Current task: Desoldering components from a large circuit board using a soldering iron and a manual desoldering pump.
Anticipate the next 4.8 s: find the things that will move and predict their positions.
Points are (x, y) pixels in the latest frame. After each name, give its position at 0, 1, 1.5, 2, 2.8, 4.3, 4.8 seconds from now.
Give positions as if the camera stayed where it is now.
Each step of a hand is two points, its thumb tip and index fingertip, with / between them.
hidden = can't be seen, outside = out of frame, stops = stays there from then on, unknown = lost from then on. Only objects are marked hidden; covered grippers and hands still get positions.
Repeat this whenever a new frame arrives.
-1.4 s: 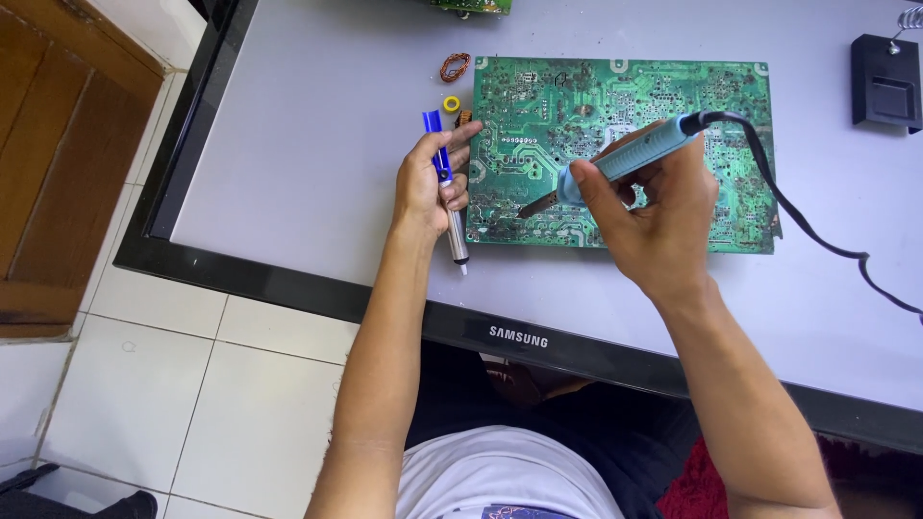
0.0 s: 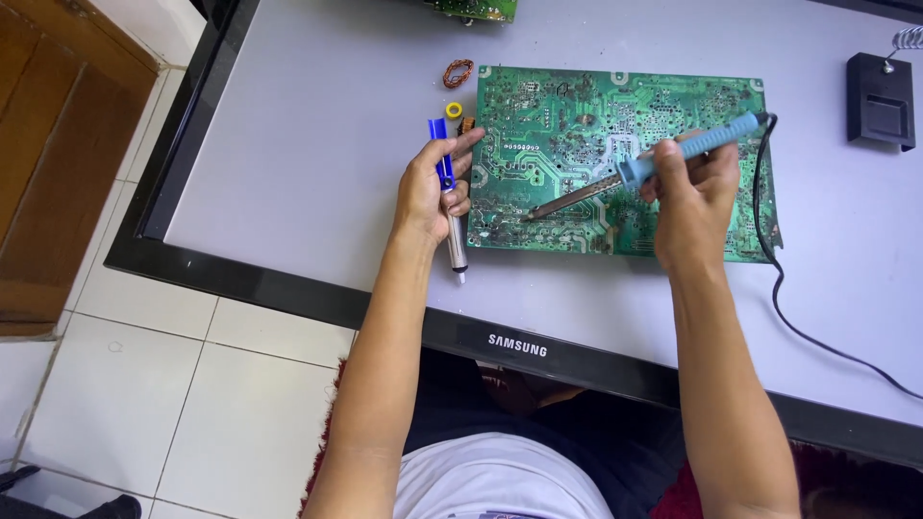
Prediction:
light blue soldering iron: (649, 166) (653, 171) (652, 174) (653, 186) (654, 182) (651, 185) (644, 184)
right hand: (666, 139)/(682, 138) (670, 146)/(692, 151) (665, 153)/(690, 147) (677, 192)/(692, 177) (680, 156)/(694, 161) (626, 189)/(669, 161) (617, 186)/(658, 158)

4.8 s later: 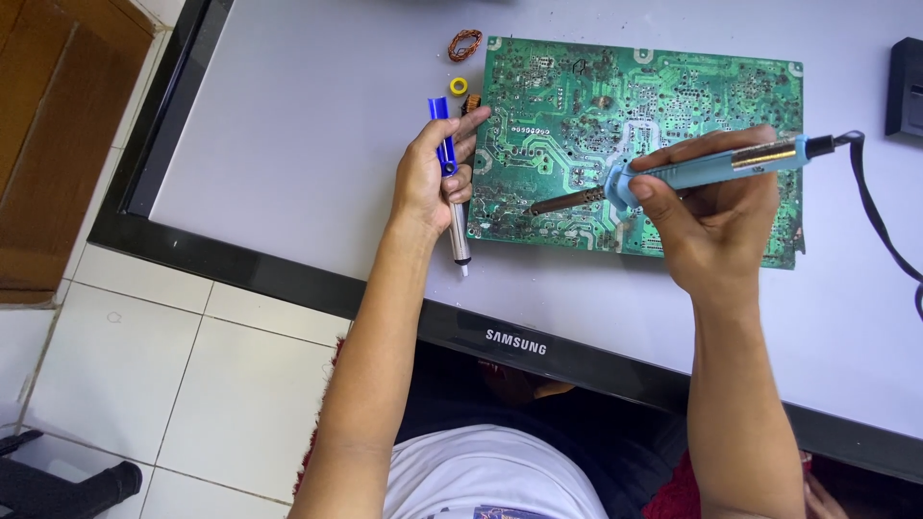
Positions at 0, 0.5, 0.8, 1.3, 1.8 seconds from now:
light blue soldering iron: (666, 179) (662, 182) (664, 180) (660, 181) (694, 199)
right hand: (635, 180)/(684, 150) (635, 188)/(673, 163) (636, 182)/(676, 162) (643, 191)/(665, 172) (699, 174)/(730, 182)

